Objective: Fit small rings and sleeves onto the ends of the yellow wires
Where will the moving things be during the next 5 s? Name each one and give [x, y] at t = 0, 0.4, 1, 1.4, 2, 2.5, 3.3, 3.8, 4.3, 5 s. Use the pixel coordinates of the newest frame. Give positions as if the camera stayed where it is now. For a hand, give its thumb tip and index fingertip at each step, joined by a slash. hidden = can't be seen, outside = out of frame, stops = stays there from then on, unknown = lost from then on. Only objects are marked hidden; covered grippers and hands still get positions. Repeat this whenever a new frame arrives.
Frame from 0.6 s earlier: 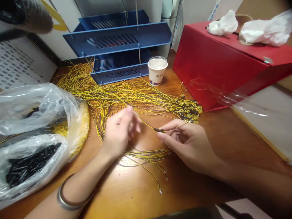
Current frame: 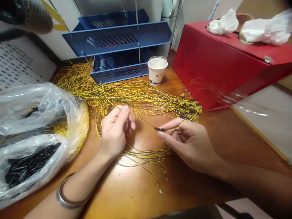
yellow and black wire with metal tip: [132, 114] [134, 120] [124, 113] [126, 110] [111, 104] [110, 103] [119, 102] [113, 101] [111, 102] [102, 102]
left hand: [129, 107]/[132, 123] [151, 126]/[146, 146] [126, 107]/[129, 127] [150, 124]/[146, 143] [135, 111]/[135, 134] [139, 114]/[139, 135] [144, 119]/[140, 137] [142, 122]/[143, 142] [150, 127]/[146, 143] [149, 126]/[147, 147]

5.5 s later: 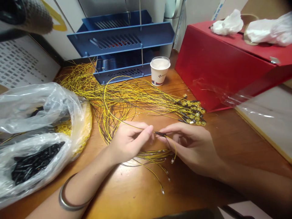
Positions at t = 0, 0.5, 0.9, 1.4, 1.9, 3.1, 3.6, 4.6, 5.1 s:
small black sleeve: [161, 134] [163, 131] [162, 132] [161, 132] [176, 115] [164, 128] [162, 130] [164, 128] [164, 127]
yellow and black wire with metal tip: [105, 103] [93, 106] [92, 118] [98, 149] [99, 147] [105, 140] stops
left hand: [153, 128]/[152, 146] [140, 118]/[144, 140] [157, 132]/[155, 145] [156, 132]/[153, 148] [161, 148]/[161, 150] [160, 133]/[162, 132] [161, 132]/[157, 135] [163, 133]/[157, 139] [160, 129]/[155, 143]
right hand: [162, 139]/[159, 135] [164, 137]/[162, 133] [162, 137]/[159, 134] [164, 137]/[161, 134] [175, 120]/[175, 116] [164, 133]/[163, 127] [164, 135]/[160, 129] [167, 133]/[161, 129] [167, 132]/[161, 128]

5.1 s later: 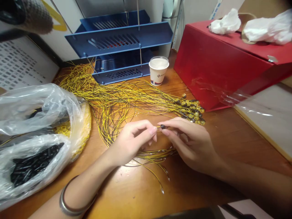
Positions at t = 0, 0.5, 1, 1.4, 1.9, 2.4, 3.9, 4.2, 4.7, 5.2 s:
yellow and black wire with metal tip: [105, 140] [104, 140] [104, 140] [103, 140] [103, 140] [101, 139] [97, 137] [95, 136] [96, 141] [96, 141]
left hand: [159, 129]/[154, 143] [156, 126]/[151, 145] [158, 131]/[149, 147] [152, 120]/[154, 129] [159, 130]/[159, 134] [158, 131]/[156, 137] [156, 128]/[157, 132] [153, 126]/[154, 124] [158, 134]/[159, 130] [155, 134]/[160, 129]

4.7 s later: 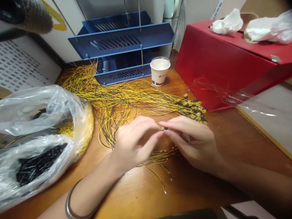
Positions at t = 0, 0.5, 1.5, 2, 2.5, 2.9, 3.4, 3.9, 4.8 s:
left hand: [160, 134]/[161, 130] [157, 134]/[162, 130] [159, 135]/[163, 133] [157, 134]/[161, 131] [155, 135]/[160, 131] [155, 135]/[161, 131] [154, 134]/[160, 130] [158, 134]/[161, 130] [152, 134]/[159, 130]
right hand: [168, 132]/[160, 125] [166, 133]/[166, 130] [166, 134]/[164, 132] [166, 133]/[163, 131] [167, 133]/[163, 131] [167, 134]/[162, 131] [166, 134]/[161, 129] [167, 133]/[162, 129] [167, 134]/[160, 133]

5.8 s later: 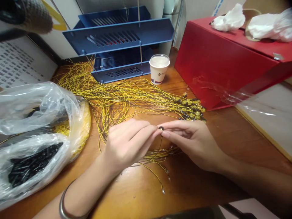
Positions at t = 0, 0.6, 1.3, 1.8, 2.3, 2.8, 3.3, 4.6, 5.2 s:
small black sleeve: [162, 128] [162, 127] [162, 128] [163, 128] [164, 128] [165, 127] [165, 127] [171, 158] [167, 154]
yellow and black wire with metal tip: [99, 145] [99, 145] [99, 145] [98, 145] [98, 145] [96, 145] [95, 145] [94, 109] [101, 121]
left hand: [156, 134]/[157, 130] [160, 135]/[155, 137] [160, 137]/[157, 137] [160, 139]/[158, 141] [159, 139]/[160, 138] [159, 138]/[160, 137] [158, 137]/[160, 135] unknown
right hand: [161, 134]/[156, 130] [162, 131]/[158, 125] [162, 132]/[158, 127] [160, 133]/[158, 128] [161, 132]/[159, 128] [162, 132]/[162, 128] [161, 132]/[159, 125] [163, 165]/[167, 169] [159, 161]/[162, 164]

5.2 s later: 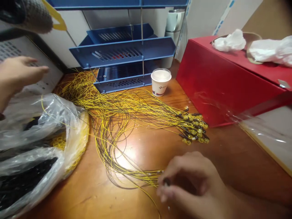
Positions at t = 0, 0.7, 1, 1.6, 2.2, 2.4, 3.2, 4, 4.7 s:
small black sleeve: [167, 182] [218, 141] [221, 149] [194, 154] [168, 143] [160, 144] [151, 139] [152, 139] [149, 139]
yellow and black wire with metal tip: [98, 140] [128, 125] [140, 117] [130, 131] [118, 140] [117, 140] [114, 141] stops
right hand: [158, 191]/[161, 195] [207, 141]/[207, 137] [207, 146]/[213, 143] [182, 155]/[182, 154] [162, 147]/[160, 144] [158, 148]/[155, 141] [150, 142]/[145, 136] [152, 143]/[147, 139] [168, 152]/[166, 143]

